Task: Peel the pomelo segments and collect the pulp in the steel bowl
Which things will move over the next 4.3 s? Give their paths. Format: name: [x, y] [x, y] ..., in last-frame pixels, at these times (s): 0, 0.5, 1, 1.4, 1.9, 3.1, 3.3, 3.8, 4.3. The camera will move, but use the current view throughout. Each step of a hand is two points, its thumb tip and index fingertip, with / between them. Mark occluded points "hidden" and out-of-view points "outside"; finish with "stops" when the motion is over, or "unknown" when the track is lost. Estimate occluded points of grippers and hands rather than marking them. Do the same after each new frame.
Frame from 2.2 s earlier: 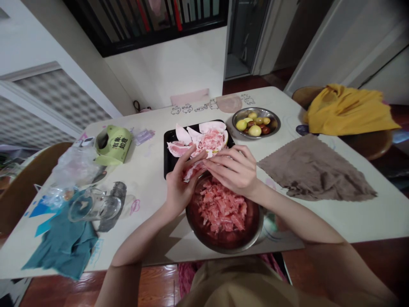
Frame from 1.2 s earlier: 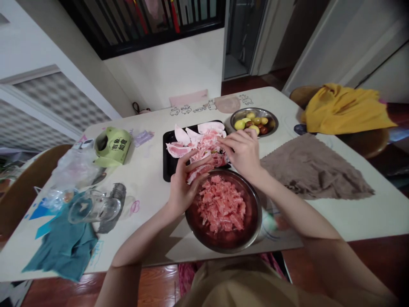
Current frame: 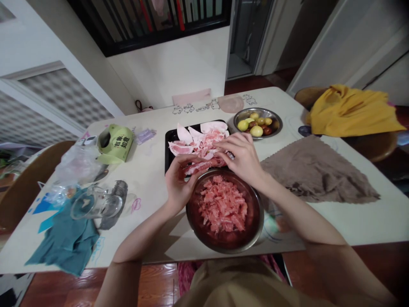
pink pomelo segment: [203, 165] [202, 165] [204, 166] [206, 165] [203, 167] [204, 174] [205, 174] stops
left hand: [204, 170]/[196, 158] [207, 169]/[196, 156] [205, 170]/[194, 157] [205, 171]/[197, 154] [205, 173]/[205, 164] [208, 180]/[210, 170] stops
right hand: [217, 150]/[211, 147] [211, 158]/[206, 152] [207, 171]/[206, 162] [211, 169]/[210, 163] [211, 169]/[210, 165] [213, 177]/[210, 178] [213, 177]/[209, 178] [214, 179]/[209, 181] [213, 175]/[211, 177]

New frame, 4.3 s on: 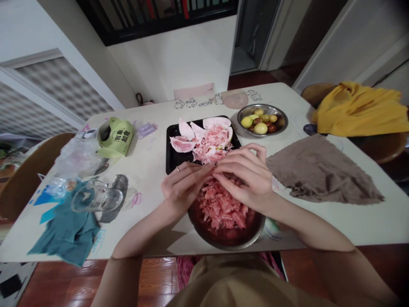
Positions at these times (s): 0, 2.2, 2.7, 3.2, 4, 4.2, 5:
pink pomelo segment: [210, 172] [219, 193] [219, 194] [216, 185] [216, 171] [210, 174] [207, 162]
left hand: [210, 176]/[217, 165] [217, 197]/[221, 189] [218, 199]/[219, 189] [213, 192]/[214, 184] [210, 191]/[215, 187] [205, 181]/[205, 176] [201, 164]/[197, 157]
right hand: [217, 171]/[215, 174] [221, 198]/[222, 195] unknown

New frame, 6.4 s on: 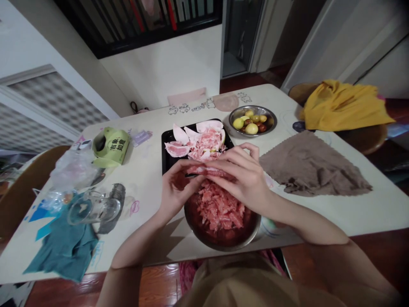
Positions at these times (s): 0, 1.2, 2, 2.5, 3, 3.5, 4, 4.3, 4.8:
pink pomelo segment: [203, 171] [206, 167] [207, 174] [203, 175] [206, 172] [206, 174] [201, 172] [194, 167] [204, 177]
left hand: [204, 177]/[201, 165] [201, 177]/[198, 166] [207, 181]/[207, 167] [197, 178]/[204, 172] [197, 183]/[205, 176] [196, 189]/[204, 180] [191, 186]/[198, 180] [190, 169]/[191, 163] [213, 179]/[214, 172]
right hand: [209, 175]/[207, 165] [211, 170]/[210, 160] [209, 176]/[208, 168] [215, 178]/[207, 178] [212, 177]/[209, 177] [213, 180]/[210, 182] [215, 181]/[216, 180] [222, 144]/[219, 146] [225, 139]/[216, 141]

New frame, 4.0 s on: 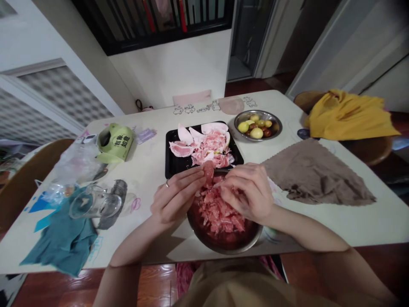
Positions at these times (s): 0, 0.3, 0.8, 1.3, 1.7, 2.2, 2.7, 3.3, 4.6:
pink pomelo segment: [208, 172] [201, 168] [208, 178] [209, 169] [208, 167] [205, 165] [212, 170] [212, 171] [210, 175]
left hand: [197, 186]/[207, 180] [196, 169]/[198, 163] [217, 180]/[219, 173] [209, 171]/[206, 164] [206, 170]/[204, 163] [200, 168]/[199, 163] [201, 178]/[209, 174] stops
right hand: [222, 182]/[223, 181] [228, 146]/[225, 148] [231, 142]/[222, 143] [224, 146]/[216, 143] [221, 148]/[214, 144] [220, 162]/[218, 162] [221, 172]/[218, 173] [220, 176]/[219, 174] [220, 179]/[221, 180]

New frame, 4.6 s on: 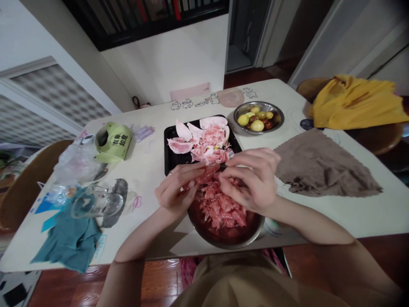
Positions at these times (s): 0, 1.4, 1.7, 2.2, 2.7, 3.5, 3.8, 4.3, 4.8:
pink pomelo segment: [208, 172] [206, 174] [208, 175] [207, 174] [205, 172] [215, 179] hidden hidden hidden
pink pomelo segment: [222, 156] [222, 156] [222, 156] [222, 156] [222, 156] [221, 156] [221, 154] [205, 165] [203, 173]
left hand: [200, 178]/[205, 172] [196, 178]/[204, 171] [199, 180]/[209, 172] [200, 176]/[210, 169] [210, 174]/[208, 162] [218, 184]/[227, 169] [218, 181]/[225, 162] [211, 173]/[202, 142] [214, 179]/[194, 142]
right hand: [219, 176]/[220, 177] [218, 179]/[216, 179] [216, 177]/[214, 176] [215, 180]/[214, 182] [230, 138]/[230, 140] [226, 141]/[219, 142] [225, 144]/[218, 146] [223, 155]/[216, 157] [215, 172]/[206, 169]

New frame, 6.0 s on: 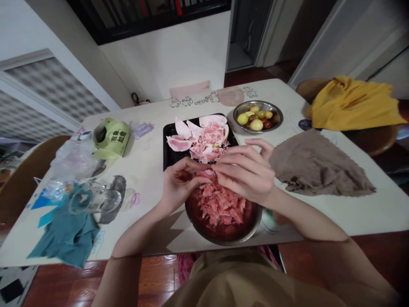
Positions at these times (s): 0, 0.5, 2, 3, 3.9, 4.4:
pink pomelo segment: [206, 175] [206, 174] [207, 172] [204, 171] [206, 174] [197, 169]
left hand: [214, 180]/[205, 170] [213, 182]/[207, 165] [201, 174]/[210, 171] [201, 174]/[201, 168] [199, 175]/[208, 173] [199, 172]/[198, 165]
right hand: [214, 172]/[212, 174] [215, 167]/[215, 166] [213, 167]/[215, 172] [211, 169]/[207, 166] [215, 176]/[211, 178] [221, 149]/[220, 151]

